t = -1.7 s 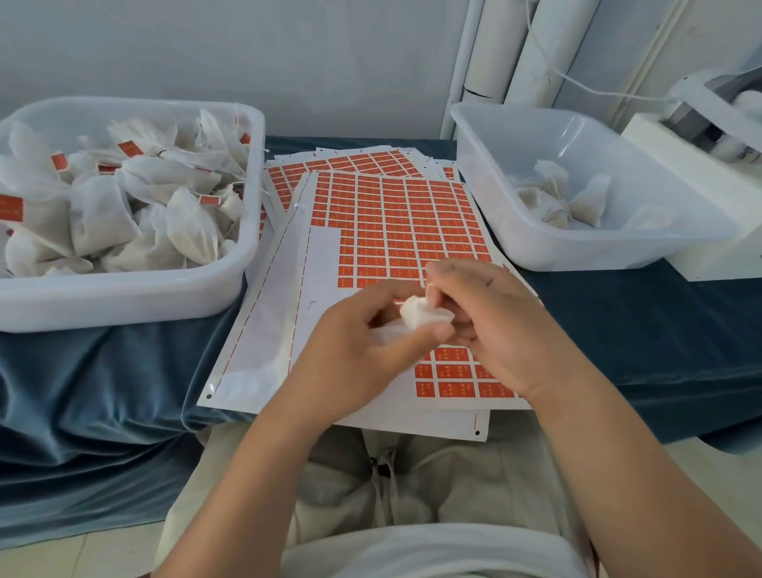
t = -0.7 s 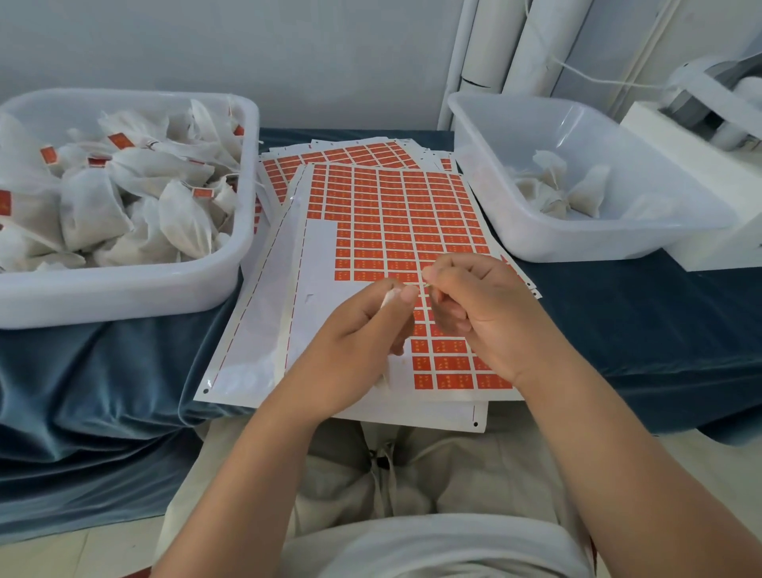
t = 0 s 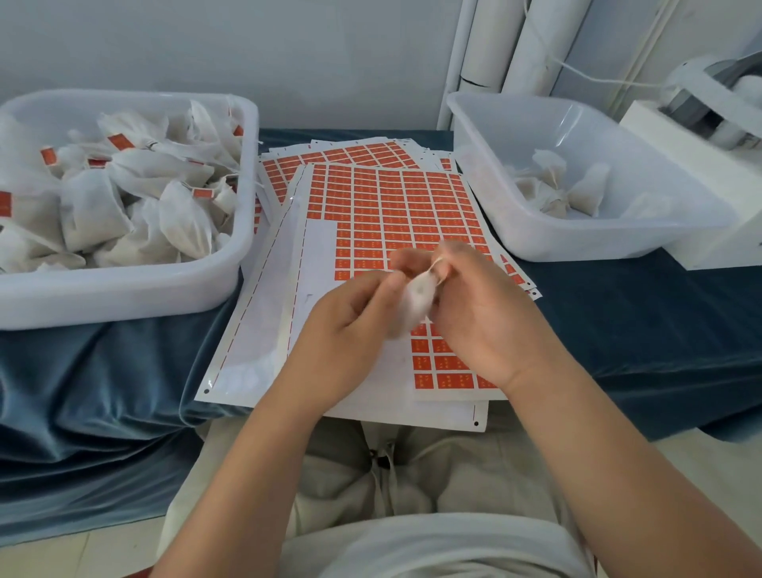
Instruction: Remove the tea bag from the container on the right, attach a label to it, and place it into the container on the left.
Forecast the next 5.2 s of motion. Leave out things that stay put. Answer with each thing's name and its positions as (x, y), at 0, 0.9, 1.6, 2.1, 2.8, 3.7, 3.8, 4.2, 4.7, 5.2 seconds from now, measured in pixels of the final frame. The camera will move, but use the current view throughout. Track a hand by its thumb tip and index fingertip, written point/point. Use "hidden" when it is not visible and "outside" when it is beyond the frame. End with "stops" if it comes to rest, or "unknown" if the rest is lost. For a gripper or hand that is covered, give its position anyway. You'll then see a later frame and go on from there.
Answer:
white tea bag: (413, 303) (435, 346) hidden hidden (422, 338) (389, 357) (384, 360) (366, 368) (369, 346) (348, 377)
sheet of orange labels: (396, 250) (384, 276) (398, 269) (405, 271) (401, 256) stops
small orange label: hidden hidden hidden hidden (386, 265) (382, 270) (384, 270) (382, 283) (399, 297) (392, 296)
left hand: (396, 272)/(417, 297) (337, 266)/(295, 243) (378, 285)/(334, 246) (375, 282)/(334, 243) (396, 269)/(406, 270) (391, 279)/(403, 277) (391, 278)/(403, 277) (391, 280)/(404, 288) (369, 285)/(415, 301) (384, 287)/(395, 299)
right hand: (432, 253)/(418, 274) (412, 268)/(409, 294) (379, 308)/(388, 291) (397, 292)/(405, 306) (414, 264)/(396, 280) (403, 278)/(393, 291) (407, 275)/(398, 288) (410, 278)/(405, 282) (408, 278)/(407, 285) (407, 276)/(403, 288)

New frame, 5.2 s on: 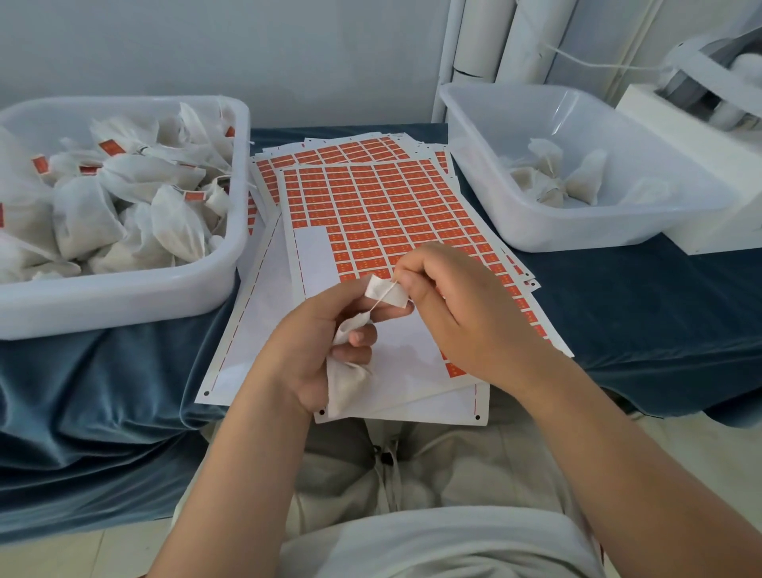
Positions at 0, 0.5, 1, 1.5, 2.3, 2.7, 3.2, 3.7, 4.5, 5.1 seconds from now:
white tea bag: (345, 375) (345, 384) (352, 382) hidden hidden hidden (99, 93) (123, 101) (157, 112) (157, 112)
small orange label: (387, 292) (394, 304) (395, 290) (396, 288) (397, 277) (314, 205) outside (126, 31) (170, 88) (170, 88)
left hand: (378, 284)/(389, 296) (390, 285)/(405, 304) (381, 269)/(396, 307) (407, 282)/(412, 316) (393, 280)/(396, 298) (299, 197)/(314, 225) outside/(90, 10) (139, 99)/(163, 104) (416, 244)/(411, 278) (398, 254)/(402, 287)
right hand: (401, 272)/(398, 284) (403, 276)/(399, 290) (396, 244)/(390, 257) (400, 276)/(402, 312) (401, 271)/(398, 301) (396, 275)/(393, 310) (375, 320)/(378, 347) (392, 326)/(394, 345) (561, 185)/(572, 182) (566, 220)/(579, 210)

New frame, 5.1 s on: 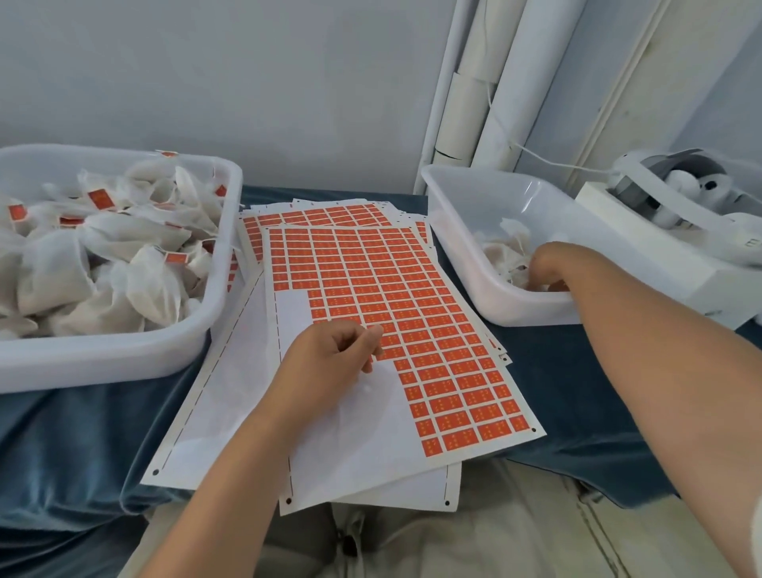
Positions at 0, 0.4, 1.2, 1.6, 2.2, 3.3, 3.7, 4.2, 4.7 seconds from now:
white tea bag: hidden hidden (538, 262) (512, 217) (355, 302) (363, 361) (359, 371) (344, 385) (417, 385)
left hand: (376, 326)/(377, 358) (379, 328)/(378, 358) (377, 328)/(378, 360) (389, 322)/(391, 330) (343, 299)/(357, 307) (343, 317)/(368, 315) (355, 329)/(382, 343) (361, 333)/(377, 367) (365, 352)/(362, 333)
right hand: (534, 297)/(545, 288) (515, 290)/(517, 278) (542, 253)/(534, 257) (529, 199)/(511, 195) (390, 302)/(378, 302) (390, 335)/(384, 335) (400, 325)/(406, 362) (437, 302)/(445, 332) (502, 261)/(491, 288)

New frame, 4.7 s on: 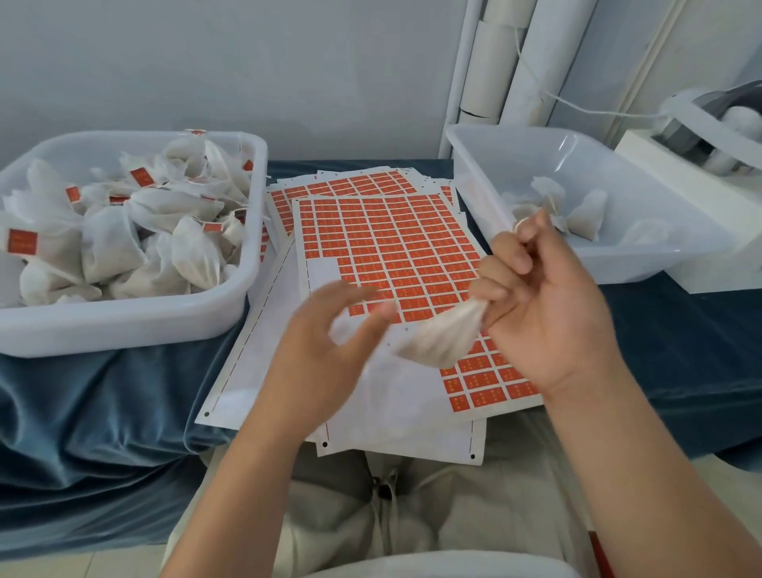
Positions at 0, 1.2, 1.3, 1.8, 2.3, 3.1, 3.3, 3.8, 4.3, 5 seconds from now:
white tea bag: (443, 336) (514, 363) hidden hidden hidden (460, 392) (459, 399) (441, 385) (405, 407) (373, 422)
sheet of orange labels: (400, 297) (422, 288) (422, 290) (421, 300) (425, 294) (394, 302) stops
small orange label: hidden hidden hidden hidden (405, 310) (403, 287) (378, 291) (397, 302) (415, 340) (407, 355)
left hand: (391, 304)/(389, 290) (373, 333)/(386, 308) (372, 336)/(385, 308) (377, 327)/(382, 312) (369, 326)/(369, 313) (390, 292)/(405, 300) (362, 290)/(379, 295) (386, 295)/(398, 305) (398, 330)/(423, 343) (382, 334)/(388, 368)
right hand: (528, 210)/(516, 237) (386, 312)/(391, 303) (393, 310)/(398, 319) (394, 321)/(406, 346) (411, 304)/(408, 320) (431, 273)/(419, 275) (431, 279)/(411, 274) (426, 293)/(425, 243) (411, 296)/(413, 245) (409, 306)/(398, 261)

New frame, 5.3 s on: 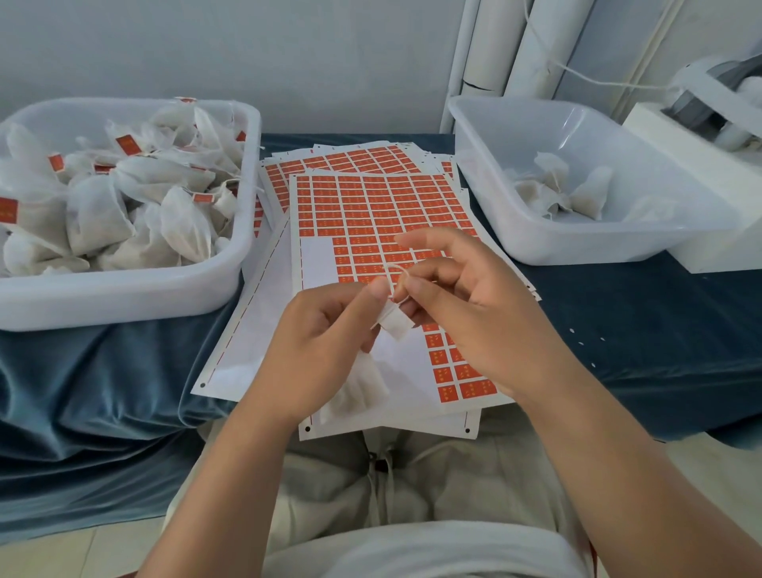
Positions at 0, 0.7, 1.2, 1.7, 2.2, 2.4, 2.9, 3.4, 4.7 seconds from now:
white tea bag: (357, 387) (353, 385) (351, 383) (348, 382) (361, 370) (368, 372) (366, 363) (329, 324) (139, 204)
small orange label: (394, 319) (384, 308) (390, 316) (406, 329) (388, 289) (390, 291) (394, 296) (318, 228) (192, 167)
left hand: (379, 274)/(382, 337) (379, 307)/(387, 321) (392, 299)/(366, 334) (394, 316)/(400, 330) (388, 285)/(399, 292) (390, 289)/(403, 296) (385, 281)/(399, 296) (301, 217)/(320, 238) (368, 277)/(379, 270)
right hand: (406, 276)/(395, 235) (409, 269)/(398, 238) (409, 266)/(399, 237) (409, 256)/(408, 225) (387, 290)/(402, 334) (392, 288)/(408, 333) (399, 289)/(404, 326) (425, 261)/(422, 315) (431, 265)/(432, 270)

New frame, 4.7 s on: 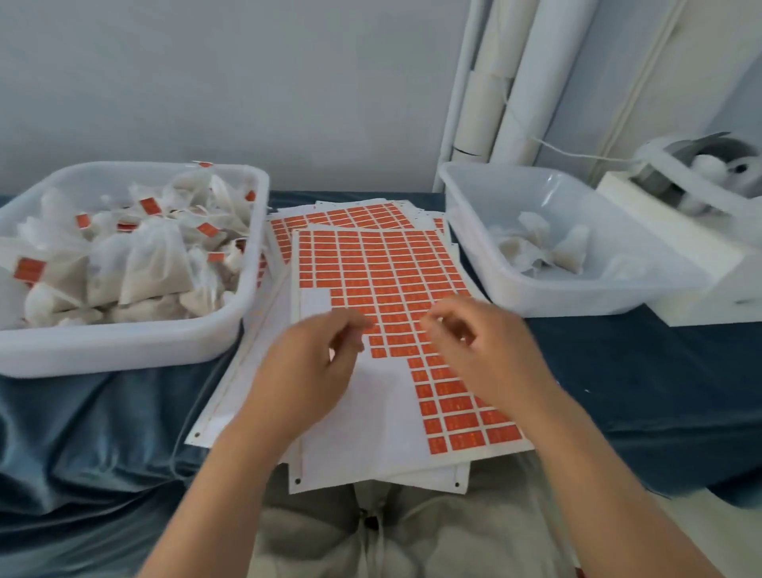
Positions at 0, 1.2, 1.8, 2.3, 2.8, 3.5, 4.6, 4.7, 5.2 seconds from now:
white tea bag: hidden (549, 240) (408, 339) (384, 363) (360, 372) (362, 368) (442, 405) (439, 404) (444, 427)
left hand: (361, 331)/(372, 324) (377, 360)/(377, 364) (462, 404)/(405, 285) (375, 333)/(399, 337) (376, 330)/(384, 369) (392, 348)/(407, 352) (333, 308)/(331, 301) (309, 301)/(308, 294) (347, 340)/(338, 321)
right hand: (419, 321)/(420, 325) (556, 203)/(552, 211) (427, 291)/(422, 317) (413, 336)/(416, 365) (413, 341)/(440, 358) (427, 323)/(441, 366) (454, 284)/(469, 323) (458, 280)/(458, 319) (386, 321)/(381, 323)

